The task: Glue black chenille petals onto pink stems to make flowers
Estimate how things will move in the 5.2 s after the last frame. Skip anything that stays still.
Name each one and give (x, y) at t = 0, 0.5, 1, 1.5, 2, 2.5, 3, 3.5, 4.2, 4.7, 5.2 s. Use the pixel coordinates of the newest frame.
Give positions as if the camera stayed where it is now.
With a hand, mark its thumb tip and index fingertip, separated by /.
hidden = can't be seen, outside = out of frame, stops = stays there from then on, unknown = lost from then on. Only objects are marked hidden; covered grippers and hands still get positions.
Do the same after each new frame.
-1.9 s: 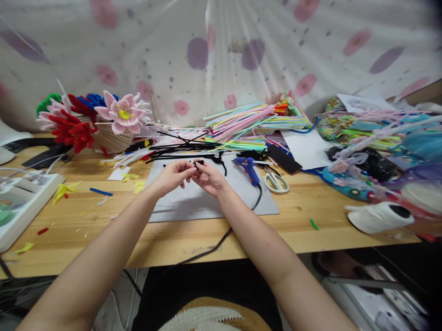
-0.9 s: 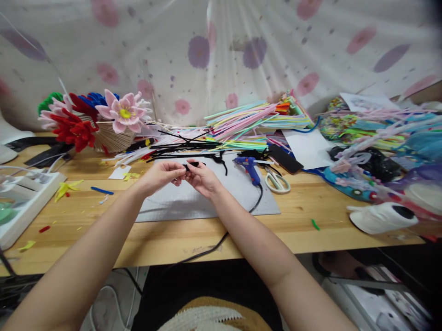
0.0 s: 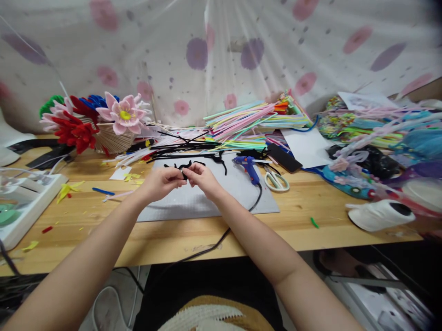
pink stem with black petal tip: (128, 193) (123, 201) (151, 196) (148, 229) (178, 229) (201, 234) (194, 246) (192, 249) (192, 233) (190, 236) (194, 233)
black chenille petal: (167, 166) (167, 166) (163, 178) (160, 185) (194, 172) (193, 179) (196, 185) (199, 186) (185, 177) stops
blue hot glue gun: (247, 166) (247, 166) (247, 166) (247, 166) (247, 166) (247, 166) (247, 166) (247, 166) (247, 166) (234, 162) (216, 175)
left hand: (185, 183)/(181, 186) (179, 182)/(173, 185) (175, 163)/(172, 166) (150, 169)/(152, 168) (175, 172)/(176, 172) (186, 174)/(193, 179) (194, 183)/(198, 183) (197, 182)/(199, 186) (186, 175)/(182, 175) stops
right hand: (183, 170)/(189, 174) (183, 170)/(186, 168) (183, 163)/(187, 163) (166, 180)/(161, 179) (199, 172)/(198, 170) (200, 174)/(201, 178) (197, 175)/(199, 178) (193, 177)/(193, 177) (243, 174)/(252, 174) (228, 165)/(227, 171) (210, 179)/(215, 188)

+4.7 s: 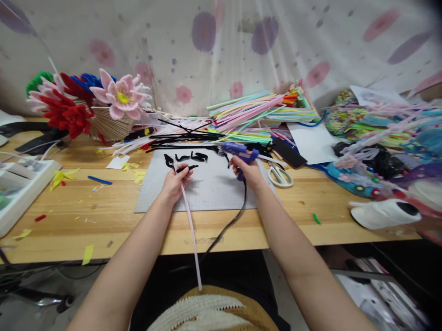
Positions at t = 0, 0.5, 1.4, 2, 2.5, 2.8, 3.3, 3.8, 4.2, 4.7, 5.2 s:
blue hot glue gun: (240, 154) (221, 167) (219, 166) (220, 166) (220, 166) (219, 166) (221, 166) (223, 164) (228, 162) (254, 155) (251, 159)
left hand: (190, 168)/(187, 166) (189, 167)/(186, 164) (189, 168)/(186, 164) (189, 168)/(186, 165) (188, 167)/(185, 164) (187, 167)/(184, 164) (187, 167)/(184, 164) (187, 167)/(184, 164) (187, 167)/(183, 165) (186, 167)/(182, 166) (181, 164)/(185, 165)
right hand: (233, 157)/(231, 163) (213, 171)/(218, 180) (212, 171)/(217, 177) (212, 171)/(217, 176) (212, 171)/(218, 177) (211, 172)/(216, 176) (212, 171)/(217, 176) (214, 169)/(219, 174) (220, 166)/(224, 171) (246, 157)/(251, 160) (237, 174)/(246, 177)

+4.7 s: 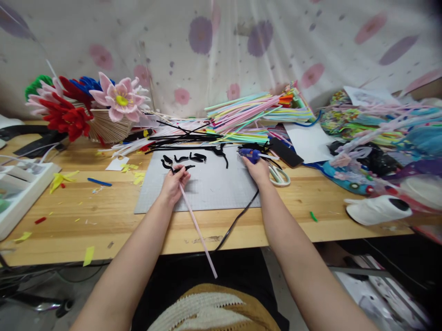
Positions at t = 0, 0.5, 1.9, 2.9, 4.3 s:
pink stem with black petal tip: (195, 223) (194, 223) (228, 168) (234, 180) (232, 182)
right hand: (243, 157)/(249, 160) (235, 174)/(244, 176) (208, 160)/(206, 162) (203, 176)/(201, 178) (194, 174)/(191, 168)

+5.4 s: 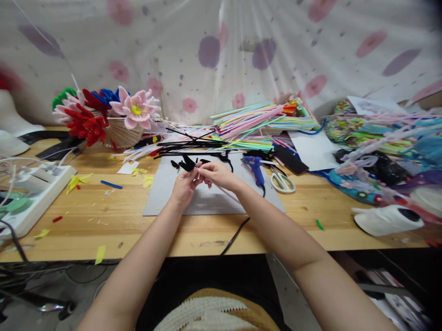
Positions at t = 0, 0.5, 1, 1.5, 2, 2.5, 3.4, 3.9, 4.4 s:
pink stem with black petal tip: (224, 191) (225, 211) (226, 208) (231, 211) (228, 212) (226, 212) (152, 215) (152, 217) (147, 187)
black chenille petal: (189, 163) (189, 162) (185, 163) (197, 160) (189, 166) (191, 162) (199, 168) (201, 172) (196, 173)
left hand: (196, 169)/(200, 165) (194, 168)/(196, 169) (191, 168)/(194, 168) (184, 166)/(188, 177) (198, 169)/(186, 170) (198, 168)/(192, 168) (192, 175)/(193, 169) (196, 184)/(193, 173) (188, 168)/(187, 161)
right hand: (195, 171)/(199, 179) (196, 176)/(196, 182) (192, 174)/(194, 179) (200, 170)/(200, 174) (197, 174)/(199, 179) (197, 175)/(200, 181) (201, 158)/(204, 159) (201, 165)/(207, 164) (204, 163)/(202, 176)

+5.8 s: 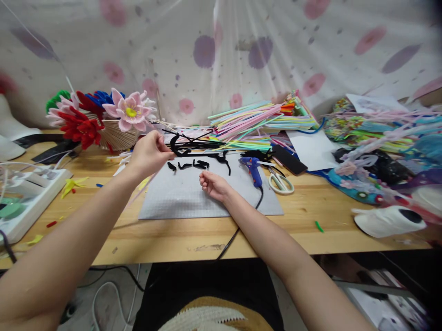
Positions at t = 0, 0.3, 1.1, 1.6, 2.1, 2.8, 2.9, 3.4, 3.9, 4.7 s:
pink stem with black petal tip: hidden (186, 229) (209, 225) (210, 229) (210, 228) (212, 223) (212, 222) (210, 221) (194, 216) (186, 236)
black chenille petal: hidden (187, 160) (182, 169) (187, 167) (181, 167) (182, 165) (181, 164) (177, 164) (159, 162) (181, 167)
black chenille petal: (184, 166) (184, 166) (184, 166) (184, 166) (184, 166) (184, 166) (184, 166) (184, 166) (182, 166) (196, 180)
right hand: (201, 172)/(201, 177) (190, 178)/(186, 183) (188, 176)/(188, 185) (188, 174)/(190, 183) (184, 177)/(186, 184) (183, 179)/(185, 183) (183, 179)/(185, 184) (180, 178)/(182, 183) (183, 169)/(183, 171) (198, 178)/(199, 176)

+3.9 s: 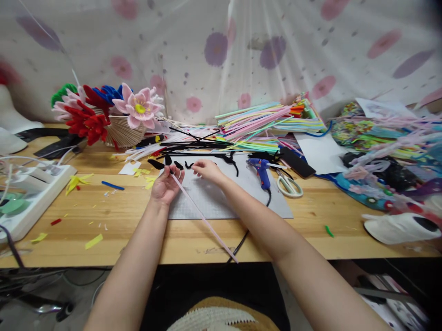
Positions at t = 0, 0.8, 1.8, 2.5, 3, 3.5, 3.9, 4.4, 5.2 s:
pink stem with black petal tip: (202, 217) (194, 237) (192, 240) (194, 239) stops
black chenille petal: (168, 160) (189, 166) (181, 165) (185, 166) stops
black chenille petal: (191, 165) (207, 180) (192, 173) (197, 174) stops
blue hot glue gun: (261, 169) (261, 169) (261, 169) (245, 167) (232, 174) stops
left hand: (169, 165)/(170, 168) (189, 174)/(190, 174) (190, 175)/(187, 171) (195, 176)/(191, 173) stops
right hand: (191, 168)/(191, 171) (207, 177)/(208, 176) (250, 183)/(255, 187) (237, 170)/(236, 174) (225, 180)/(228, 186) stops

